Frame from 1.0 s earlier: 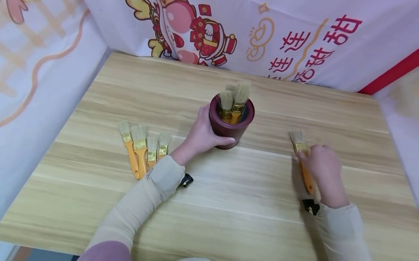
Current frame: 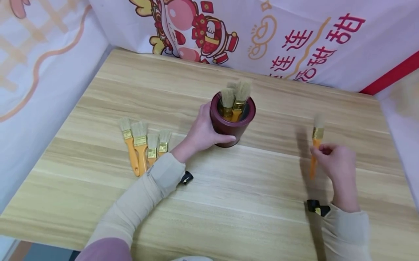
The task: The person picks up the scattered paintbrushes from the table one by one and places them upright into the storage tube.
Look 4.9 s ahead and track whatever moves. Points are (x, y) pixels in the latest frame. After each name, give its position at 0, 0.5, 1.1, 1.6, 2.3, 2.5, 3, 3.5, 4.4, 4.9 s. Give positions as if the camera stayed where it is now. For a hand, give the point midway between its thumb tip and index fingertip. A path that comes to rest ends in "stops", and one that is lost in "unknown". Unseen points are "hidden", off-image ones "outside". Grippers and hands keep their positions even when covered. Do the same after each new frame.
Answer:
orange-handled paintbrush: (317, 144) (311, 129) (312, 118) (272, 90) (260, 91) (256, 96) (246, 106) stops
left hand: (223, 119) (224, 118) (223, 118) (224, 118) (225, 120) (224, 120) (224, 119) (225, 119) (218, 124) (157, 128)
right hand: (309, 150) (303, 136) (293, 127) (255, 100) (247, 102) (244, 105) (256, 110) (249, 116) (228, 115) (231, 113)

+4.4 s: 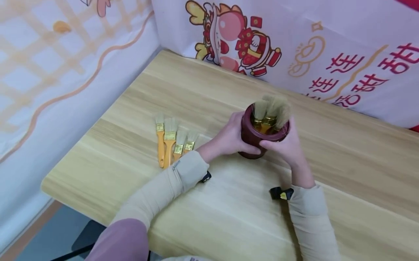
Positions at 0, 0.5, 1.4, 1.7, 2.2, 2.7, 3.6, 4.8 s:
narrow orange-handled paintbrush: (160, 140) (160, 140) (160, 140) (160, 139) (170, 124) (180, 113) (246, 78) (257, 113)
left hand: (251, 131) (193, 125) (161, 135) (161, 135) (171, 126) (183, 112) (256, 82) (219, 107)

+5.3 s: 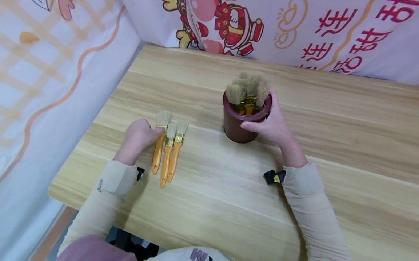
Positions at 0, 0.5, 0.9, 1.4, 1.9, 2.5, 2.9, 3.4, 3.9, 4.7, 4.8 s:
wide orange-handled paintbrush: (160, 141) (160, 141) (160, 135) (182, 100) (220, 80) (253, 79) (252, 98) stops
narrow orange-handled paintbrush: (167, 154) (167, 154) (167, 154) (167, 154) (167, 154) (167, 154) (167, 154) (167, 154) (167, 154) (170, 147) (171, 142)
left hand: (156, 133) (159, 141) (159, 135) (181, 103) (219, 87) (250, 83) (242, 83) (172, 119) (167, 153) (170, 145) (169, 141)

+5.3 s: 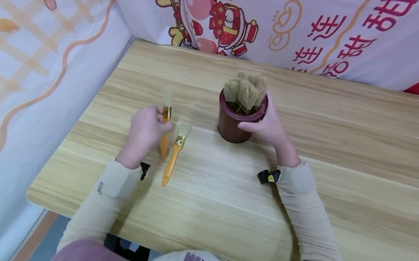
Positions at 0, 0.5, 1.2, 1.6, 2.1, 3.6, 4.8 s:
narrow orange-handled paintbrush: (166, 124) (198, 62) (235, 98) (235, 98) (235, 98) (235, 98) hidden
narrow orange-handled paintbrush: (175, 154) (175, 154) (175, 154) (175, 154) (176, 154) (217, 111) (255, 98)
left hand: (165, 121) (200, 69) (228, 84) (186, 115) (176, 152) (215, 112) (253, 85)

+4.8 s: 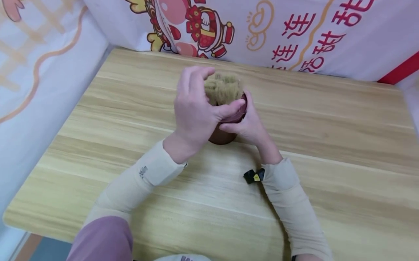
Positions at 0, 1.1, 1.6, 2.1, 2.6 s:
left hand: (226, 87) (168, 100) (174, 103) (176, 107) (176, 109)

